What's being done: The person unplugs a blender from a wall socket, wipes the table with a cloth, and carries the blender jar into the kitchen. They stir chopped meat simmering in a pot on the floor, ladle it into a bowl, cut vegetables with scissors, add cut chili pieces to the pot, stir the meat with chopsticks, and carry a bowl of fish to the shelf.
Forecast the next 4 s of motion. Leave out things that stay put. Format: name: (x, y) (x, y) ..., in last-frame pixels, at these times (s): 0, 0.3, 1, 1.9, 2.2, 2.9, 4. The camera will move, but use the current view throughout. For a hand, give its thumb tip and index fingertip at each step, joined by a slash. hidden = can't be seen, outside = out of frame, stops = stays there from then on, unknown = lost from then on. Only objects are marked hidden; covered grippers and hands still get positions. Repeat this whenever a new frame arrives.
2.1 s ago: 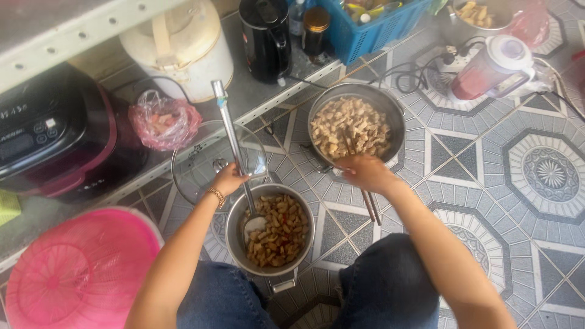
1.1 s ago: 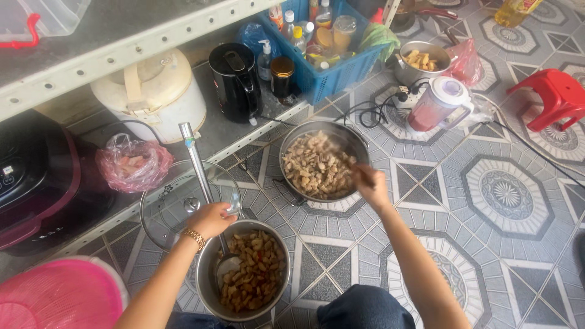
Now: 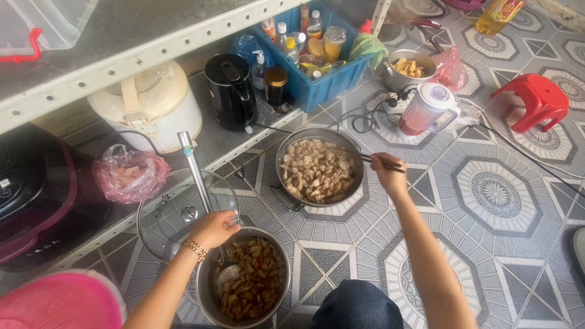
pair of dark wooden chopsticks: (377, 162) (345, 175) (345, 172) (367, 190) (365, 180) (339, 151) (349, 200)
left hand: (240, 227)/(234, 214) (242, 225)/(236, 212) (247, 225)/(242, 212) (247, 195)/(258, 192) (251, 197)/(261, 194) (249, 203)/(258, 198) (244, 180)/(260, 180)
right hand: (369, 155)/(368, 156) (341, 172)/(339, 169) (347, 169)/(344, 166) (365, 189)/(363, 192) (366, 175)/(364, 175) (337, 139)/(339, 146) (350, 209)/(349, 202)

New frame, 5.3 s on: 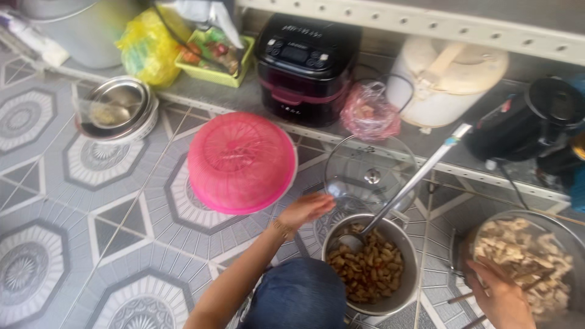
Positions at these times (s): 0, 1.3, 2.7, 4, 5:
pink plastic colander: (241, 163) (229, 156) (158, 165) (154, 184) (154, 184)
white bowl of fish: hidden (226, 161) (226, 161) (241, 168) (267, 124)
left hand: (324, 199)/(331, 197) (195, 208)/(203, 206) (183, 219)/(188, 214) (214, 204)/(212, 199) (192, 159)/(202, 163)
right hand: (470, 279)/(471, 262) (364, 250)/(357, 238) (366, 251)/(361, 240) (297, 214)/(299, 212) (344, 231)/(347, 226)

